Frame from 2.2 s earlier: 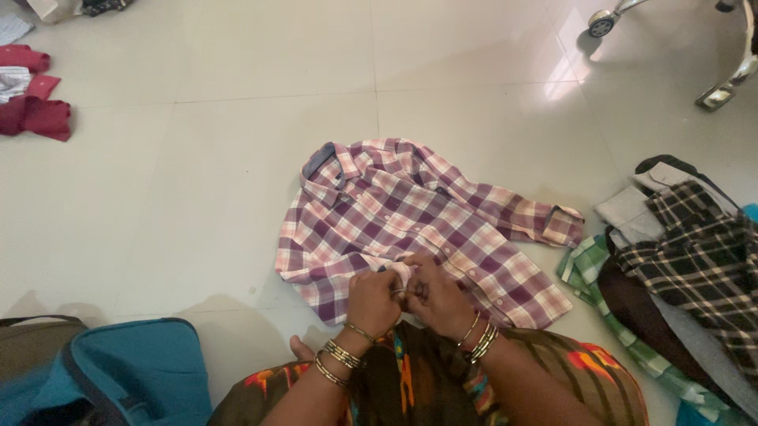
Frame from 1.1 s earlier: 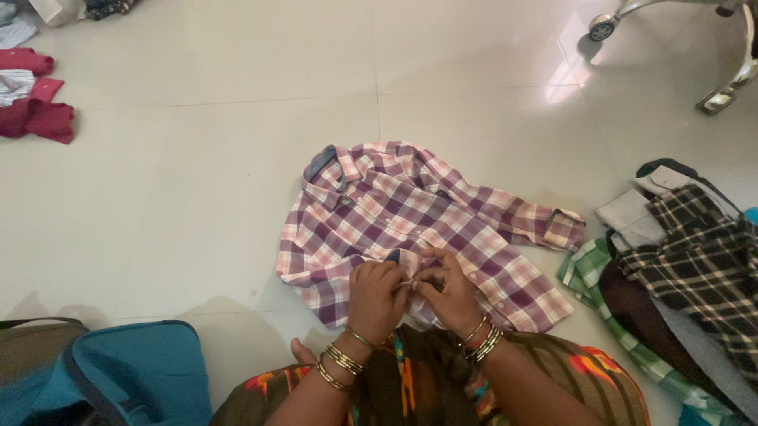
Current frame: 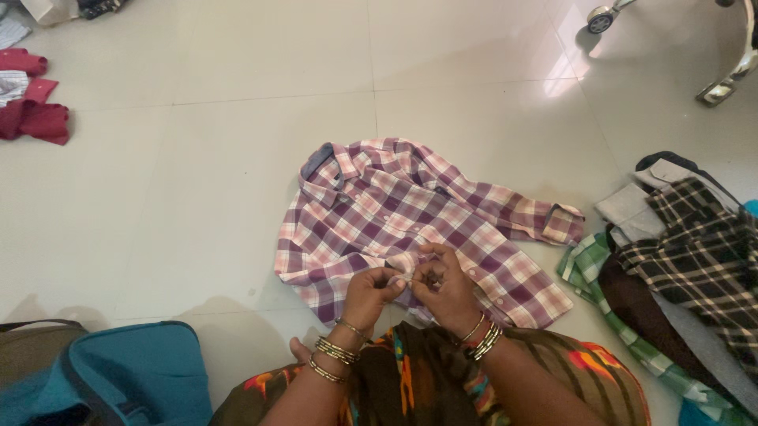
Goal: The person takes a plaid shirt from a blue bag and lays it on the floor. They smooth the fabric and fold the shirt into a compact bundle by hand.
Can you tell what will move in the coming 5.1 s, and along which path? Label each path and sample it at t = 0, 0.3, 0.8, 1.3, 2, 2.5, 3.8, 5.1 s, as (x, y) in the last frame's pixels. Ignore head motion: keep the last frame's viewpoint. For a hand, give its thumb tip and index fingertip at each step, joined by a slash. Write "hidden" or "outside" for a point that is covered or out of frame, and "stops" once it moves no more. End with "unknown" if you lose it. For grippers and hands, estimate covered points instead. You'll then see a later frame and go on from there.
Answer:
left hand: (403, 282)/(404, 281) (409, 285)/(406, 277) (409, 289)/(405, 282) (409, 291)/(406, 286) (403, 286)/(398, 282) (340, 249)/(336, 243) (395, 278)/(397, 268) (402, 283)/(393, 261)

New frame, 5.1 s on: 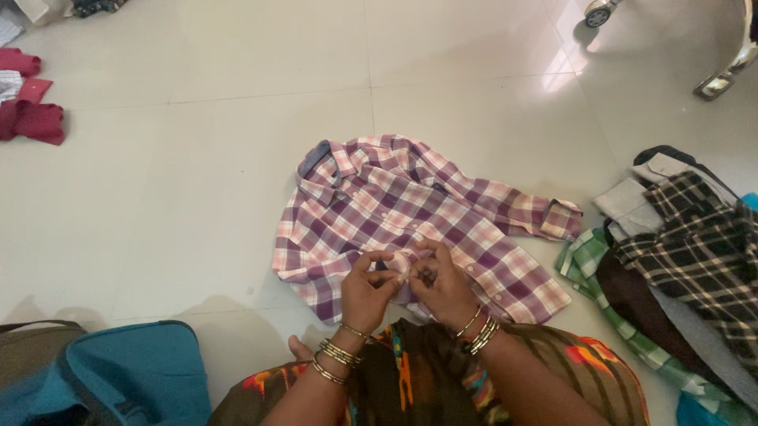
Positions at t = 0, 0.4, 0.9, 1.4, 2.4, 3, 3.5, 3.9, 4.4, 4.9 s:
left hand: (400, 280)/(391, 258) (396, 276)/(392, 257) (401, 280)/(392, 256) (398, 281)/(395, 255) (402, 291)/(406, 262) (403, 292)/(408, 265) (401, 293)/(408, 268) (402, 295)/(410, 268) (403, 292)/(408, 266) (403, 283)/(404, 258)
right hand: (411, 280)/(419, 246) (415, 276)/(425, 244) (415, 279)/(422, 245) (413, 288)/(415, 244) (416, 294)/(409, 247) (412, 292)/(406, 261) (413, 297)/(403, 262) (414, 297)/(402, 263) (415, 291)/(404, 264) (414, 286)/(414, 250)

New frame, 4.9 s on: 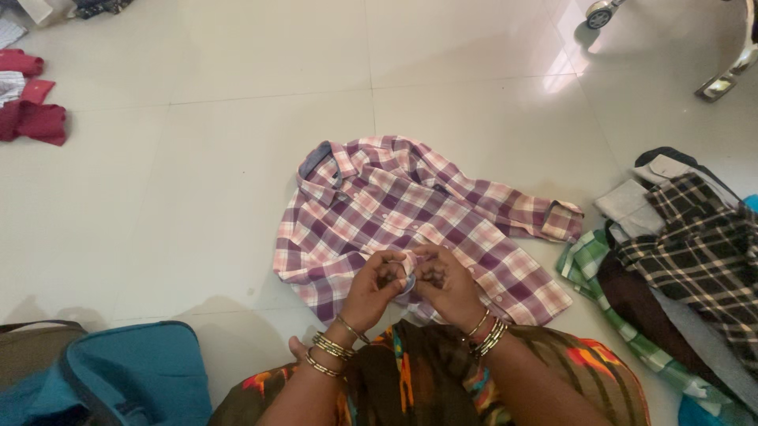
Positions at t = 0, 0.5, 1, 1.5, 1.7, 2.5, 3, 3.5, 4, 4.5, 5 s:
purple and pink plaid shirt: (403, 225) (403, 225) (402, 224) (401, 226) (400, 228) (396, 242) (395, 245) (397, 251) (396, 255) stops
left hand: (404, 283)/(405, 258) (403, 282)/(403, 259) (401, 280)/(401, 258) (294, 239)/(283, 223) (214, 249)/(191, 242) (367, 284)/(359, 264) (363, 316)/(357, 277) (367, 338)/(354, 307) (367, 315)/(357, 284) (373, 310)/(361, 308) (368, 259)/(368, 261)
right hand: (414, 286)/(415, 250) (414, 282)/(417, 250) (414, 283)/(414, 251) (437, 252)/(442, 235) (419, 276)/(419, 258) (400, 340)/(394, 332) (426, 284)/(429, 246) (445, 303)/(455, 272) (435, 296)/(425, 267) (440, 299)/(429, 287) (416, 309)/(399, 294)

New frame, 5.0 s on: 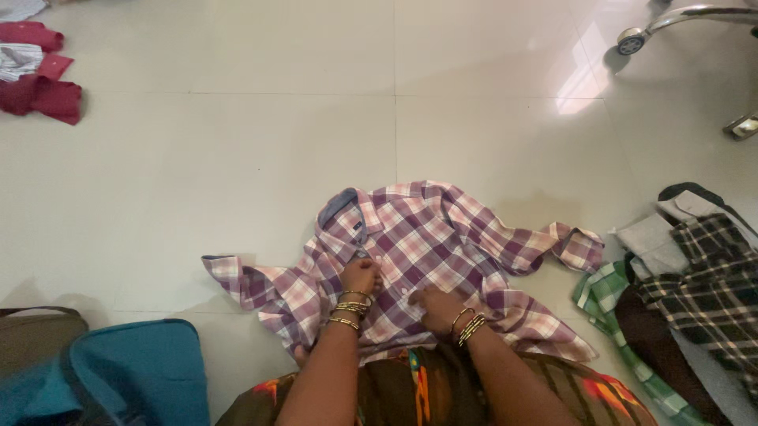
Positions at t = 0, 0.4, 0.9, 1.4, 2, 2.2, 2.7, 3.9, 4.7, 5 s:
left hand: (379, 264)/(378, 265) (378, 254)/(379, 260) (371, 245)/(374, 250) (372, 245)/(375, 249) stops
right hand: (427, 320)/(410, 303) (399, 282)/(397, 273) (384, 250)/(386, 241) stops

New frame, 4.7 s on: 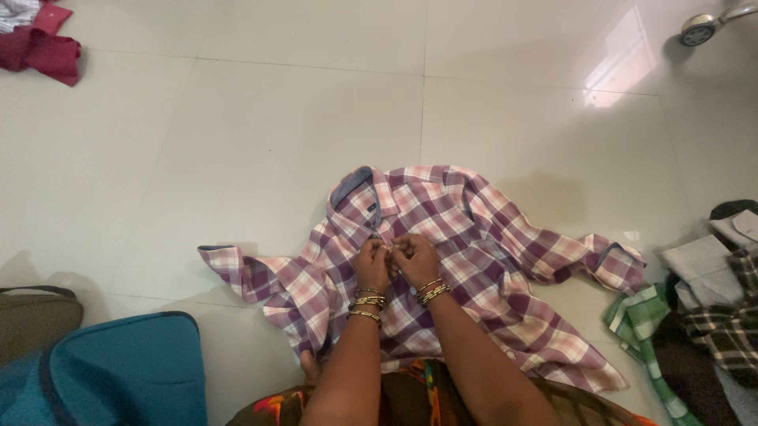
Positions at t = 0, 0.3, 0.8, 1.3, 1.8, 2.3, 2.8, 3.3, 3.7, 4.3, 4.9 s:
purple and pink plaid shirt: (419, 260) (419, 260) (419, 261) (419, 260) (419, 260) (418, 260) (418, 256) (414, 253) (413, 247) (412, 245) (414, 252)
left hand: (384, 246)/(386, 246) (383, 245)/(386, 244) (384, 246)/(387, 243) (382, 248)/(389, 242) (383, 247)/(389, 242) (384, 246)/(388, 240) (385, 239)/(388, 233) (381, 227)/(383, 221) (383, 218)/(379, 204) (385, 223)/(375, 204) (385, 237)/(373, 218)
right hand: (394, 250)/(397, 242) (392, 251)/(398, 243) (391, 249)/(398, 244) (399, 247)/(399, 243) (402, 244)/(402, 240) (403, 242)/(404, 238) (434, 240)/(438, 216) (432, 236)/(437, 212) (432, 231)/(439, 207) (429, 225)/(437, 201) (432, 239)/(441, 215)

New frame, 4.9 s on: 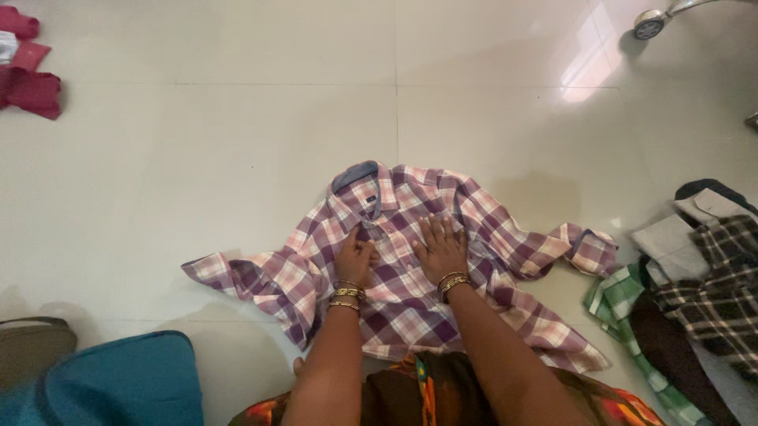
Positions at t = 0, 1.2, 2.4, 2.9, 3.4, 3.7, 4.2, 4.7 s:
left hand: (371, 243)/(358, 225) (397, 261)/(396, 265) (395, 258)/(396, 261) stops
right hand: (416, 242)/(423, 218) (400, 263)/(402, 257) (400, 256)/(399, 250) stops

